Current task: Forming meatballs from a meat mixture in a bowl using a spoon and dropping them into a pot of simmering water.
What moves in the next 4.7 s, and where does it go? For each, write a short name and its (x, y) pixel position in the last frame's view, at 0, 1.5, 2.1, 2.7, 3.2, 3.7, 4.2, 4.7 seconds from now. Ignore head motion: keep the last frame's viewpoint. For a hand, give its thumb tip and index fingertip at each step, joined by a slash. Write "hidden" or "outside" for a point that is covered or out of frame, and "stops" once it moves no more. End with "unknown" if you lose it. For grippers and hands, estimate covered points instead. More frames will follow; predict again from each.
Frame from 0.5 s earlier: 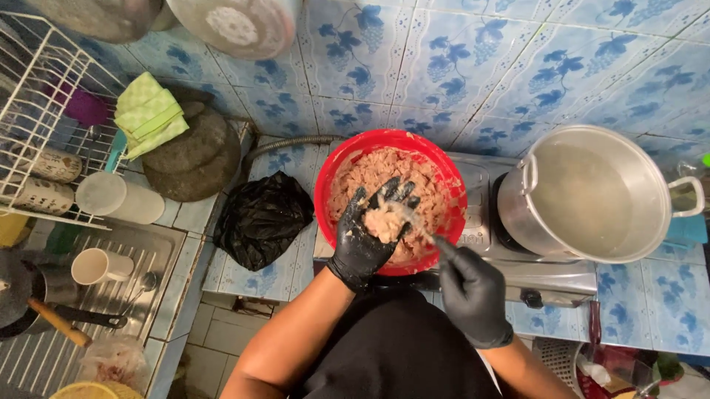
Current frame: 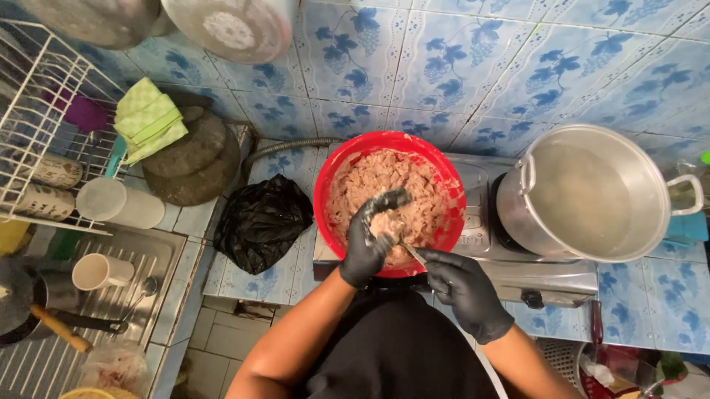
metal spoon: (410, 250) (424, 228) (418, 233) (419, 236) (410, 251) (420, 230) (433, 226) (437, 230)
pink raw meatball: (386, 225) (381, 220) (386, 233) (390, 237) (383, 228) (390, 232) (389, 230) (402, 230)
left hand: (392, 237)/(396, 191) (375, 200)/(388, 179) (357, 187)/(414, 192) (361, 187)/(414, 196) (339, 186)/(390, 171) (386, 196)/(422, 216) (387, 213)/(401, 206) (371, 188)/(423, 185)
right hand: (430, 267)/(414, 250) (448, 261)/(440, 240) (444, 262)/(433, 244) (447, 263)/(435, 245) (429, 269)/(418, 250) (447, 254)/(435, 241) (461, 256)/(453, 236) (467, 260)/(457, 241)

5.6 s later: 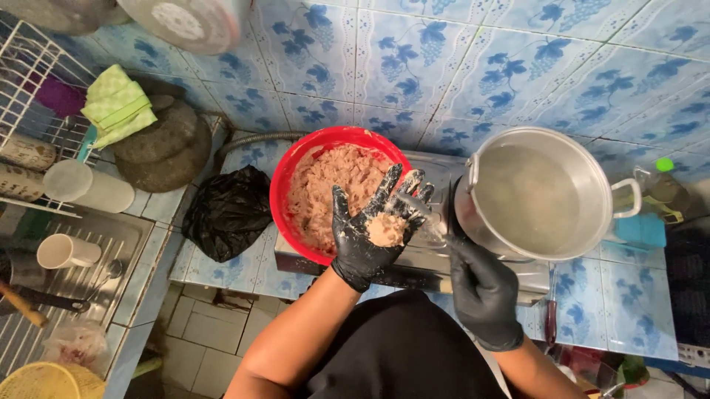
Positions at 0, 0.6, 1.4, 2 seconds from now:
metal spoon: (435, 223) (456, 233) (465, 239) (469, 240)
pink raw meatball: (385, 229) (420, 225) (434, 229) (437, 238)
left hand: (338, 185)/(399, 167) (386, 187)/(441, 186) (397, 179)/(462, 171) (436, 193)/(476, 216)
right hand: (453, 260)/(446, 240) (477, 265)/(470, 245) (483, 274)/(477, 249) (493, 267)/(487, 251)

